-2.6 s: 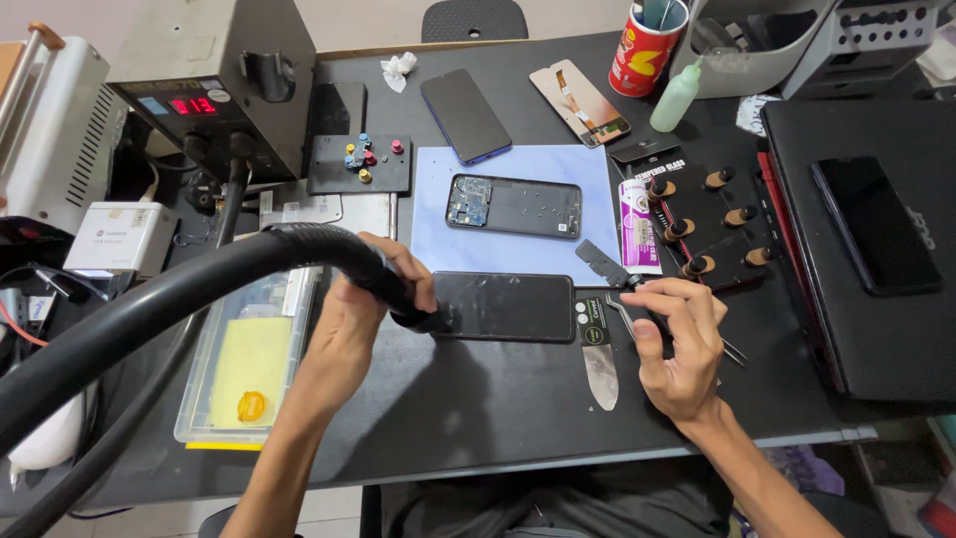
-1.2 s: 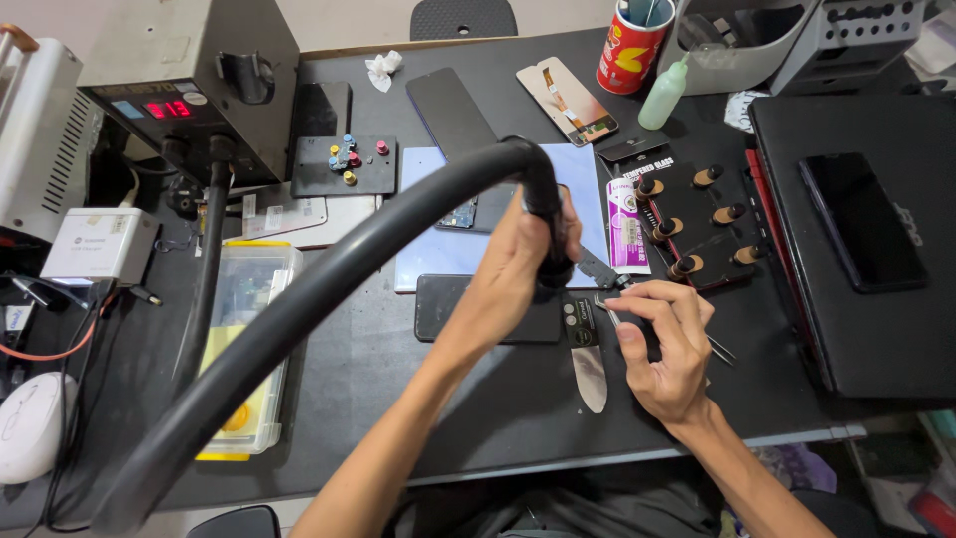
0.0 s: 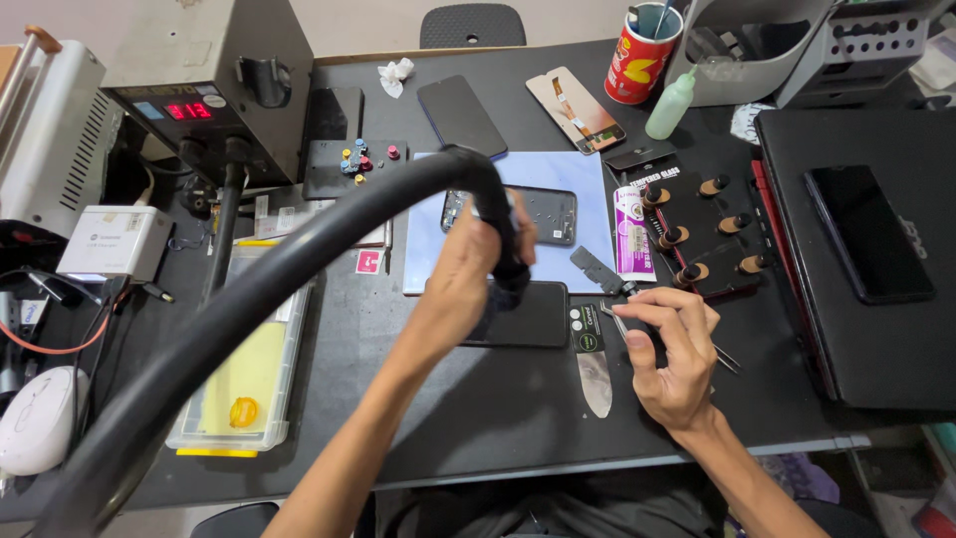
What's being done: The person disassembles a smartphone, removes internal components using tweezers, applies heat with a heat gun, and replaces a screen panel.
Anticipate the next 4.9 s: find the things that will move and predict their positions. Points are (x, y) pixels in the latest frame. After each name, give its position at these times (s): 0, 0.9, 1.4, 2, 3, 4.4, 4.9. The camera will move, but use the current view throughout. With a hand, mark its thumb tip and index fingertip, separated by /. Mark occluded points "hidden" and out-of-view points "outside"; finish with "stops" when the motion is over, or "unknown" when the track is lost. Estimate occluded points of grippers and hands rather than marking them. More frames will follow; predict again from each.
black heat gun wand with hose: (500, 236) (381, 270) (414, 300) (506, 291) (369, 262) (416, 227) (385, 239)
left hand: (477, 221)/(524, 223) (328, 257)/(392, 253) (387, 304)/(438, 293) (486, 301)/(534, 303) (330, 261)/(390, 248) (387, 212)/(439, 211) (354, 231)/(411, 226)
right hand: (625, 328)/(624, 308) (627, 325)/(626, 306) (625, 325)/(623, 306) (624, 331)/(623, 309) (622, 326)/(622, 306) (588, 316)/(590, 298) (544, 297)/(546, 280)

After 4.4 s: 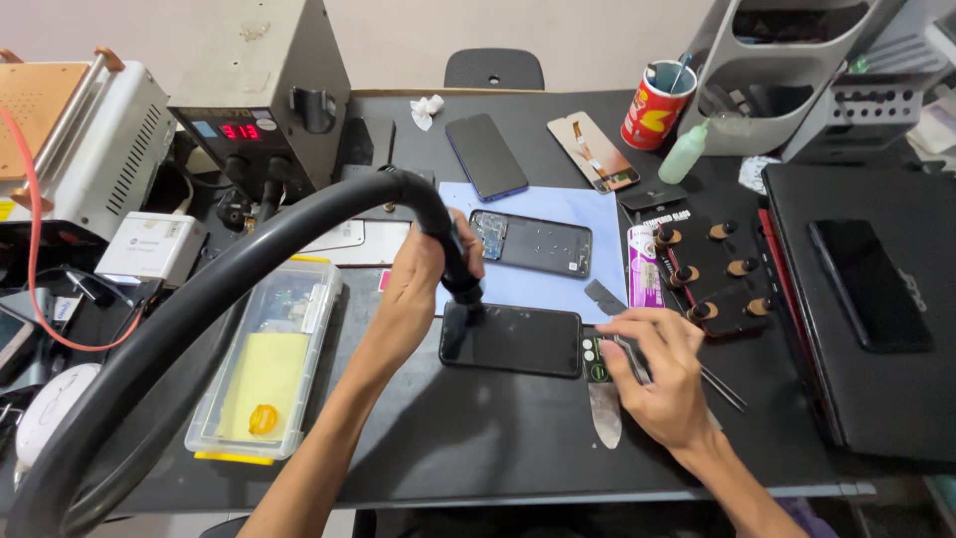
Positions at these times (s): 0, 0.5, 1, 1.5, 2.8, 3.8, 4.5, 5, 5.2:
black heat gun wand with hose: (450, 251) (421, 260) (418, 299) (466, 300) (436, 250) (434, 262) (435, 313) (509, 308) (492, 307)
left hand: (426, 235)/(470, 237) (396, 251)/(443, 250) (392, 299)/(441, 299) (445, 298)/(492, 307) (412, 236)/(457, 239) (406, 243)/(452, 245) (412, 316)/(459, 314) (491, 312)/(531, 320) (474, 311)/(516, 315)
right hand: (603, 347)/(606, 330) (561, 326)/(564, 310) (577, 317)/(580, 306) stops

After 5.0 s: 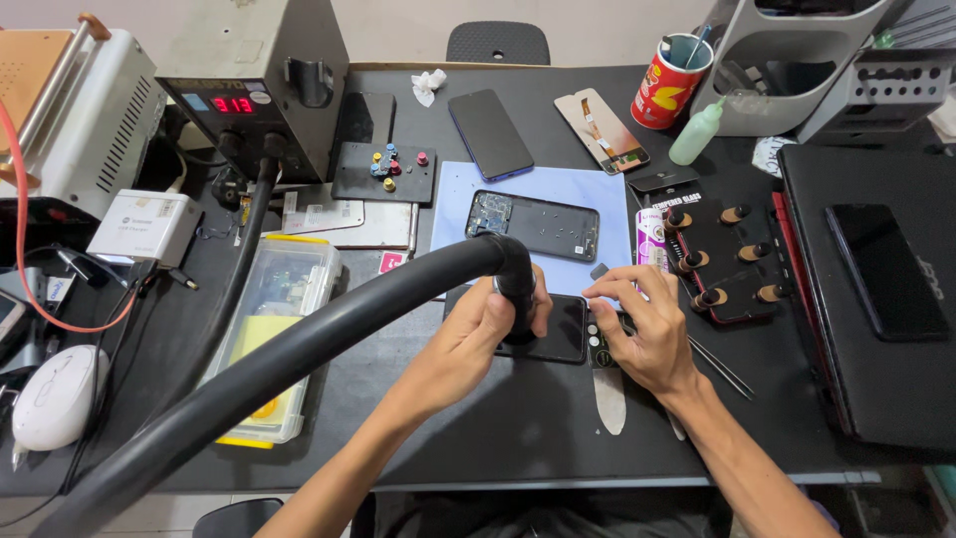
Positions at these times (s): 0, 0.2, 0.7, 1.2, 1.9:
black heat gun wand with hose: (517, 291) (499, 290) (420, 264) (446, 234) (419, 245)
left hand: (499, 296)/(538, 304) (480, 295)/(523, 299) (397, 266)/(444, 261) (425, 228)/(465, 224) (394, 260)/(424, 207)
right hand: (591, 301)/(592, 294) (589, 301)/(594, 293) (584, 302)/(589, 290) (585, 303)/(588, 293) (418, 268)/(409, 297)

